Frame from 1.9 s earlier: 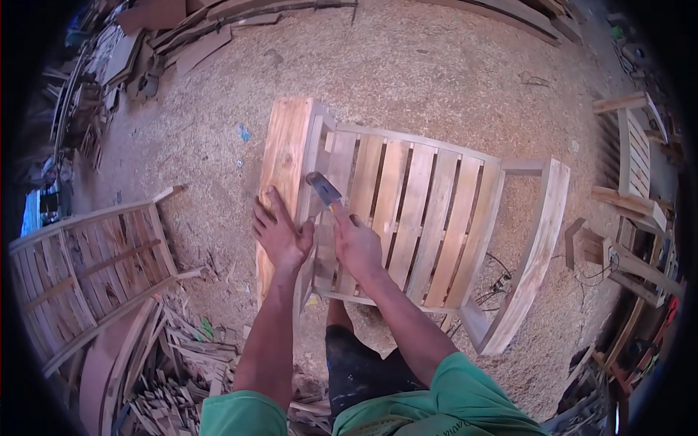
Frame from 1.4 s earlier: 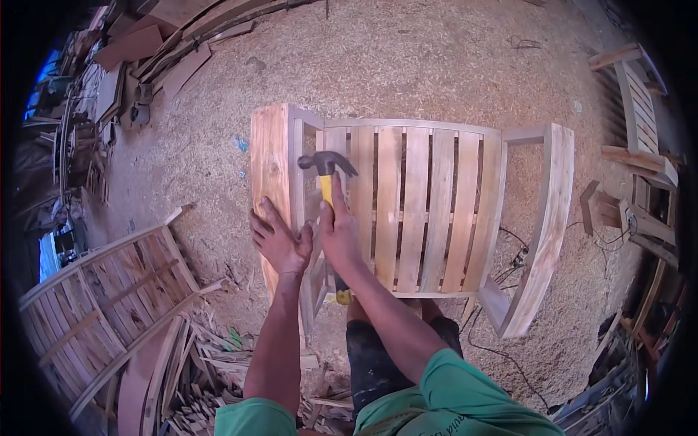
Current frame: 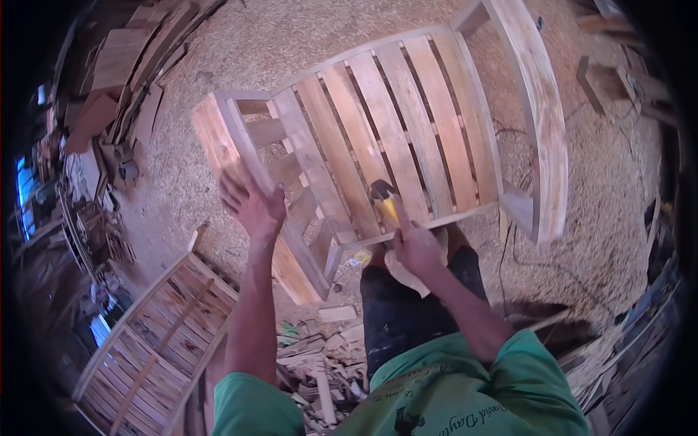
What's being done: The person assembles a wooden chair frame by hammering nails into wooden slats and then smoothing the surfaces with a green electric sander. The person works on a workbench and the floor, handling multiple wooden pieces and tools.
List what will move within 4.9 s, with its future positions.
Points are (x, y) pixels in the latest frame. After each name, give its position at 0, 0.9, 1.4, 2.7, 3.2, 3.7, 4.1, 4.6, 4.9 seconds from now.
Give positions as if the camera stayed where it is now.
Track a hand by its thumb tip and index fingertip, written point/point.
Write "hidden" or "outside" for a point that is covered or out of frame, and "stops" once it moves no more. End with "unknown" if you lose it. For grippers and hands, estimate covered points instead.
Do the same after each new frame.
claw hammer with yellow and black handle: (392, 213) (312, 277) (334, 304) (342, 282) (312, 270) (264, 294) (237, 258) (247, 258) (279, 198)
small wooden panel with four slats: (290, 187) (290, 187) (290, 187) (290, 187) (290, 187) (290, 187) (290, 187) (290, 187) (309, 188)
left hand: (283, 183)/(240, 160) (266, 187)/(263, 157) (259, 185)/(257, 155) (299, 186)/(289, 168) (300, 173)/(287, 162) (287, 190)/(279, 182) (282, 189)/(271, 187) stops
right hand: (396, 235)/(401, 198) (316, 296)/(303, 268) (339, 316)/(322, 295) (337, 295)/(352, 274) (312, 278)/(335, 261) (259, 303)/(268, 293) (265, 231)/(258, 228) (280, 221)/(272, 218) (280, 222)/(271, 219)

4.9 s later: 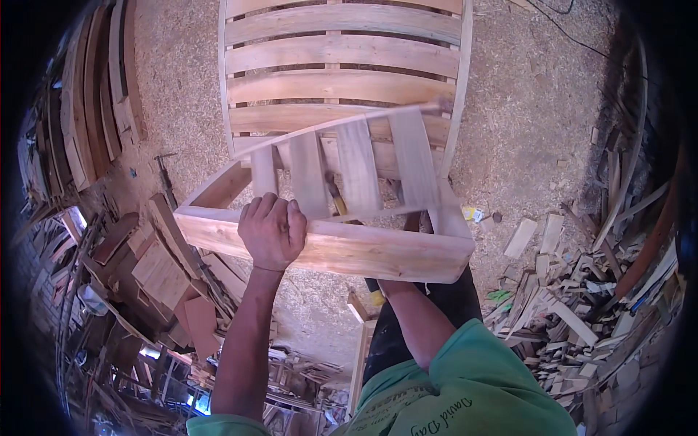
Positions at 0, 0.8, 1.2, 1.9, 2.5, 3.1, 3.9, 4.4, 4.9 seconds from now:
claw hammer with yellow and black handle: (341, 209) (334, 210) (343, 207) (435, 313) (422, 316) (420, 315) (461, 300) (506, 314) (526, 313)
small wooden panel with four slats: (338, 169) (348, 132) (345, 136) (328, 179) (326, 185) (329, 184) (348, 173) (418, 100) hidden
left hand: (294, 205)/(287, 216) (310, 193)/(286, 166) (321, 162)/(298, 155) (316, 192)/(291, 169) (300, 196)/(284, 181) (303, 194)/(287, 179) (300, 182)/(289, 182) (382, 128)/(327, 24) unknown
right hand: (367, 225)/(357, 232) (383, 213)/(372, 222) (385, 225)/(376, 236) (437, 302)/(430, 308) (425, 306)/(417, 303) (424, 306)/(417, 303) (455, 304)/(451, 301) (506, 314)/(499, 310) (525, 312)/(520, 311)

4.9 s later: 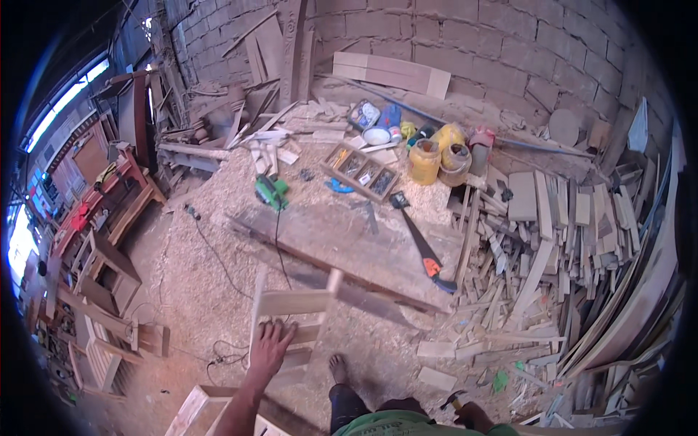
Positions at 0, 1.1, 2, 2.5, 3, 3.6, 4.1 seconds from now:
claw hammer with yellow and black handle: (459, 408) (439, 242) (410, 245) (411, 234) stops
small wooden panel with four slats: (290, 325) (351, 229) (339, 225) (341, 218) (342, 221) (337, 218) (336, 213)
left hand: (283, 345)/(292, 324) (360, 246)/(371, 242) (353, 166)/(353, 166) (352, 172)/(354, 169) (351, 160)/(355, 156) (342, 189)/(345, 189) (368, 204)/(372, 203)
right hand: (455, 411)/(456, 413) (428, 233)/(434, 240) (399, 237)/(413, 243) (401, 225)/(415, 230) (402, 225)/(416, 229) (400, 223)/(413, 225) (400, 223)/(410, 224)

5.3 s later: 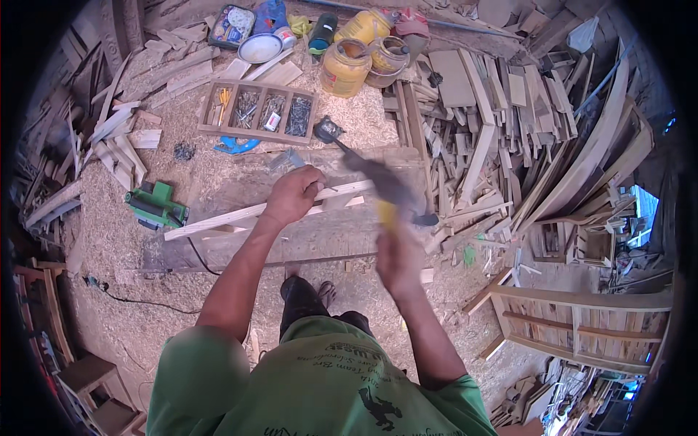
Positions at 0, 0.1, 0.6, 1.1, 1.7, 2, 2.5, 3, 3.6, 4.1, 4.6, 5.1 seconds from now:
claw hammer with yellow and black handle: (387, 214) (371, 209) (514, 287) (504, 229) (379, 212) (556, 291) (431, 224) (381, 210) (453, 208) (378, 223) (519, 285) (381, 224)
metal nail: (330, 182) (330, 179) (327, 187) (327, 185) (326, 182) (327, 188) (328, 187) (335, 187) (343, 187) (344, 182) (344, 184) (308, 191)
left hand: (319, 186)/(319, 183) (318, 186)/(318, 182) (317, 186)/(317, 183) (316, 186)/(316, 184) (314, 186)/(316, 183) (316, 187)/(315, 185) (314, 186)/(315, 182) (311, 178)/(314, 177) (330, 184)/(331, 182) (333, 181)/(335, 178) (332, 184)/(334, 181) (316, 177)/(318, 170)
right hand: (376, 234)/(386, 203) (372, 231)/(384, 197) (471, 285)/(448, 255) (461, 246)/(483, 214) (375, 243)/(382, 213) (524, 296)/(484, 246) (395, 240)/(428, 203) (378, 234)/(391, 203) (435, 235)/(470, 200) (377, 244)/(388, 218) (486, 289)/(452, 253) (375, 235)/(390, 203)

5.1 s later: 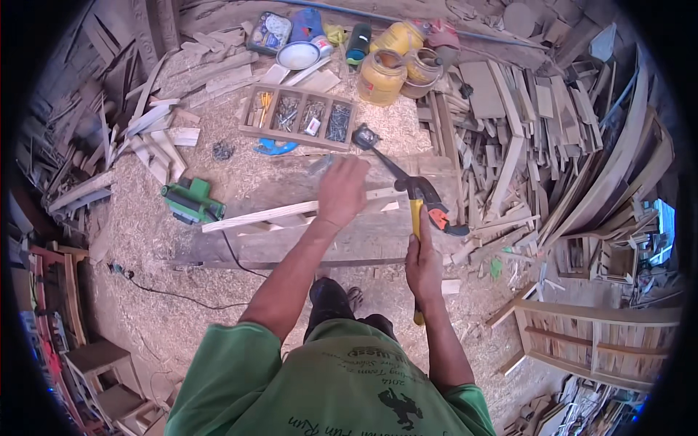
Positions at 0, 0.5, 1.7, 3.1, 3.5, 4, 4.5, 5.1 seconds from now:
claw hammer with yellow and black handle: (418, 227) (414, 227) (381, 234) (382, 219) (435, 265) (430, 303) (435, 290) (397, 281)
small wooden panel with four slats: (303, 211) (302, 212) (310, 213) (311, 210) (313, 207) (331, 228) (325, 201) (322, 229)
metal nail: (349, 193) (314, 199) (321, 200) (337, 195) hidden hidden hidden hidden
left hand: (358, 180)/(360, 172) (303, 199)/(304, 197) (306, 200)/(307, 197) (325, 195)/(326, 192) (318, 182)/(317, 178) (361, 215)/(358, 212) (267, 173)/(277, 170) (273, 207)/(275, 203)
right hand: (411, 237)/(427, 207) (410, 239)/(427, 208) (371, 260)/(378, 235) (391, 245)/(406, 216) (425, 281)/(435, 261) (423, 316)/(425, 312) (431, 305)/(434, 295) (398, 301)/(409, 272)

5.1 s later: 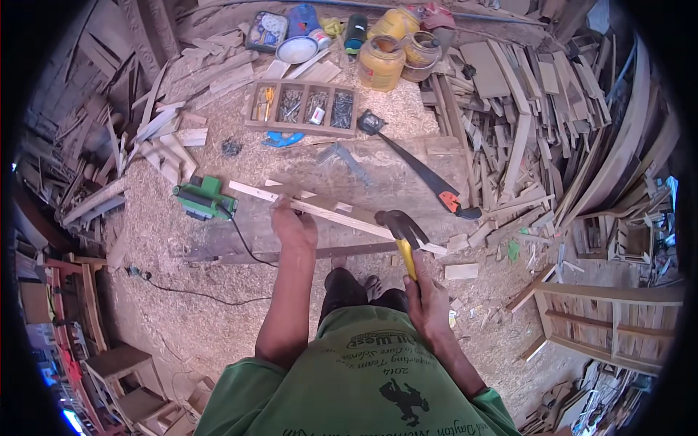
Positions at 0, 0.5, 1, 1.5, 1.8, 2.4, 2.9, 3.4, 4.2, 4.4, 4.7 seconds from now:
claw hammer with yellow and black handle: (408, 258) (396, 242) (392, 234) (378, 245) (370, 214) (426, 319) (472, 283) (364, 213) (383, 216) (388, 218) (515, 279)
small wooden panel with four slats: (333, 214) (323, 196) (322, 190) (314, 191) (315, 187) (318, 190) (321, 188) (319, 186) (325, 185) stops
metal nail: hidden hidden hidden hidden hidden (337, 184) hidden hidden hidden (362, 178) (359, 179)
left hand: (283, 195)/(285, 191) (264, 177)/(271, 173) (315, 170)/(318, 162) (324, 170)/(326, 161) (327, 172)/(331, 165) (327, 180)/(332, 178) (325, 177)/(332, 173) (327, 170)/(330, 167) (341, 166)/(343, 163) (350, 174)/(351, 171) (347, 176)/(350, 173)
right hand: (410, 279)/(419, 249) (393, 264)/(406, 233) (384, 258)/(404, 227) (349, 250)/(387, 223) (355, 235)/(390, 206) (364, 273)/(389, 252) (413, 278)/(514, 255) (354, 235)/(380, 207) (375, 241)/(395, 212) (379, 242)/(404, 214) (424, 256)/(479, 229)

